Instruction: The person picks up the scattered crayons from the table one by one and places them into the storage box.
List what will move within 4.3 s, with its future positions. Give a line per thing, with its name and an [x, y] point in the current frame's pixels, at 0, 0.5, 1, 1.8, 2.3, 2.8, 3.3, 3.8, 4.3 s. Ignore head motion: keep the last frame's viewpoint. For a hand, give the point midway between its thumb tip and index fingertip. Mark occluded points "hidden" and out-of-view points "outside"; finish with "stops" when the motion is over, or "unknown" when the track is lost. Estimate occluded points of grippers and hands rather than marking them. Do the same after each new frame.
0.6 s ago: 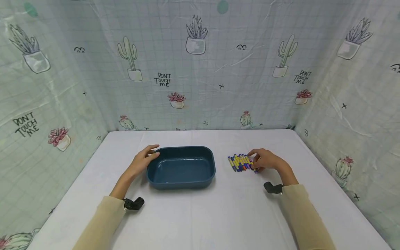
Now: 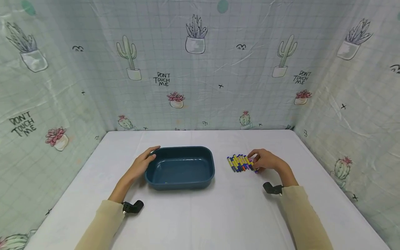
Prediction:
pink crayon with yellow wrapper: [252, 165] [252, 162] [251, 158] [243, 155] [232, 152] [217, 147] [203, 145] [195, 145] [184, 149]
right hand: [249, 163] [249, 159] [247, 155] [239, 152] [228, 149] [213, 145] [199, 144] [190, 144] [180, 149]

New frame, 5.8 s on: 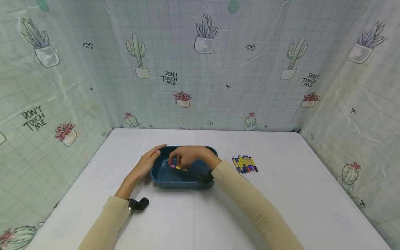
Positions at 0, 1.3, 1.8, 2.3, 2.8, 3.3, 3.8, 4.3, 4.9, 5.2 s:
pink crayon with yellow wrapper: [179, 168] [175, 170] [175, 172] [176, 176] stops
right hand: [173, 168] [170, 170] [169, 173] [170, 175] [171, 176] [171, 175] [177, 167] [205, 150] [238, 149] [245, 153]

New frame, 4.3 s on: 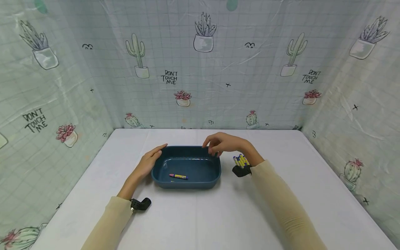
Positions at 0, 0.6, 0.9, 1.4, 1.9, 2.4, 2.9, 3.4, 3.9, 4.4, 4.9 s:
right hand: [205, 150] [238, 148] [245, 152] [251, 155] stops

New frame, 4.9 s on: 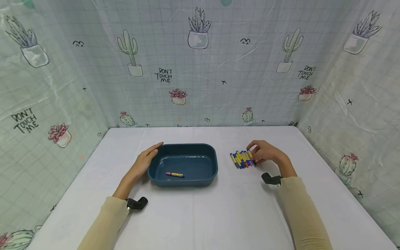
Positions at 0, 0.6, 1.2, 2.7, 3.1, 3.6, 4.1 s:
dark crayon with yellow wrapper: [251, 158] [250, 156] [249, 153] [233, 146] [225, 145] [216, 143] [205, 141]
right hand: [248, 154] [247, 152] [245, 149] [229, 144] [222, 143] [212, 141] [202, 139]

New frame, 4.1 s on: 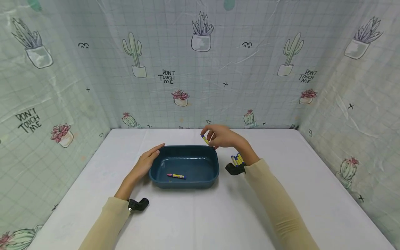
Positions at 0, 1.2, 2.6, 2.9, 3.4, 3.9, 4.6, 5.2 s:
dark crayon with yellow wrapper: [208, 142] [182, 155] [178, 167] [179, 168] [179, 170] [179, 171] stops
right hand: [204, 141] [178, 155] [174, 167] [174, 169] [175, 170] [176, 170] [179, 162] [194, 150]

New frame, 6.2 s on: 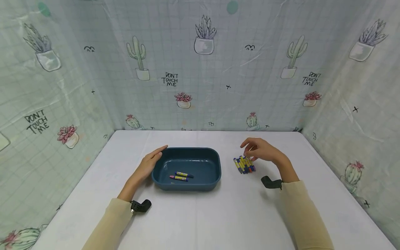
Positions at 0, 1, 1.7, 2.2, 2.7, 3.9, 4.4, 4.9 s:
right hand: [242, 152] [252, 159] [251, 160] [250, 160] [250, 160] [251, 157] [251, 154] [249, 153]

